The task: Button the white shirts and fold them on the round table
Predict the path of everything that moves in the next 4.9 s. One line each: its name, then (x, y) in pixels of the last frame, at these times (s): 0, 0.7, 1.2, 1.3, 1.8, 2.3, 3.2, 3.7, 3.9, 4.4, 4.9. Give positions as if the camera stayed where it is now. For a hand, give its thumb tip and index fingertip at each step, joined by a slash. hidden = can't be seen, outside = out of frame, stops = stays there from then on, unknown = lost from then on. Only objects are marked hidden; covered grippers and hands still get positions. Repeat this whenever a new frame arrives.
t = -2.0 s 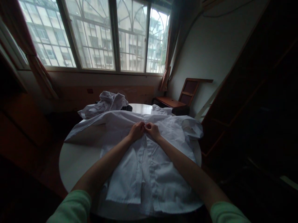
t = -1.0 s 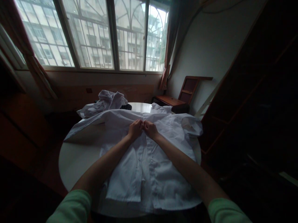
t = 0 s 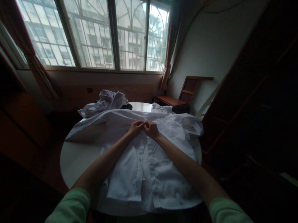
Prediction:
left hand: (145, 125)/(145, 124) (145, 126)/(144, 124) (144, 126)/(145, 125) (144, 126)/(145, 125) (143, 126)/(145, 126) (143, 125)/(145, 126) (144, 124)/(145, 125) (143, 128)/(147, 128) (144, 132)/(148, 127) (143, 132)/(145, 131) (144, 139)/(145, 136)
right hand: (145, 125)/(144, 126) (150, 124)/(147, 123) (147, 126)/(146, 125) (146, 126)/(146, 125) (145, 126)/(146, 126) (145, 126)/(146, 126) (146, 125)/(147, 125) (144, 127)/(144, 127) (143, 131)/(143, 131) (148, 137)/(147, 134) (148, 140)/(149, 140)

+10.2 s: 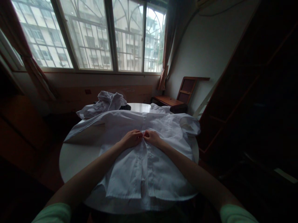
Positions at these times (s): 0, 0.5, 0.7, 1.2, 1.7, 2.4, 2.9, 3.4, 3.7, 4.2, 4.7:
left hand: (140, 138)/(142, 139) (140, 137)/(141, 139) (139, 137)/(141, 139) (139, 137)/(140, 140) (139, 136)/(141, 138) (140, 142)/(140, 142) (142, 155)/(140, 150) (140, 158)/(140, 153) stops
right hand: (144, 137)/(144, 137) (144, 137)/(143, 137) (144, 137)/(142, 137) (145, 138)/(143, 137) (143, 138)/(143, 137) (143, 133)/(144, 133) (143, 134)/(143, 135) (144, 153)/(150, 154) (147, 155)/(146, 151) (146, 157)/(148, 157) (145, 144)/(147, 146)

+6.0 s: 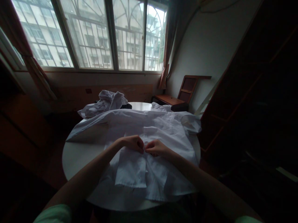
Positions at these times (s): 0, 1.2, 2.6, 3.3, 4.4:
left hand: (143, 154)/(141, 153) (142, 154)/(140, 151) (143, 154)/(141, 156) (139, 152)/(143, 154) (139, 155)/(138, 158)

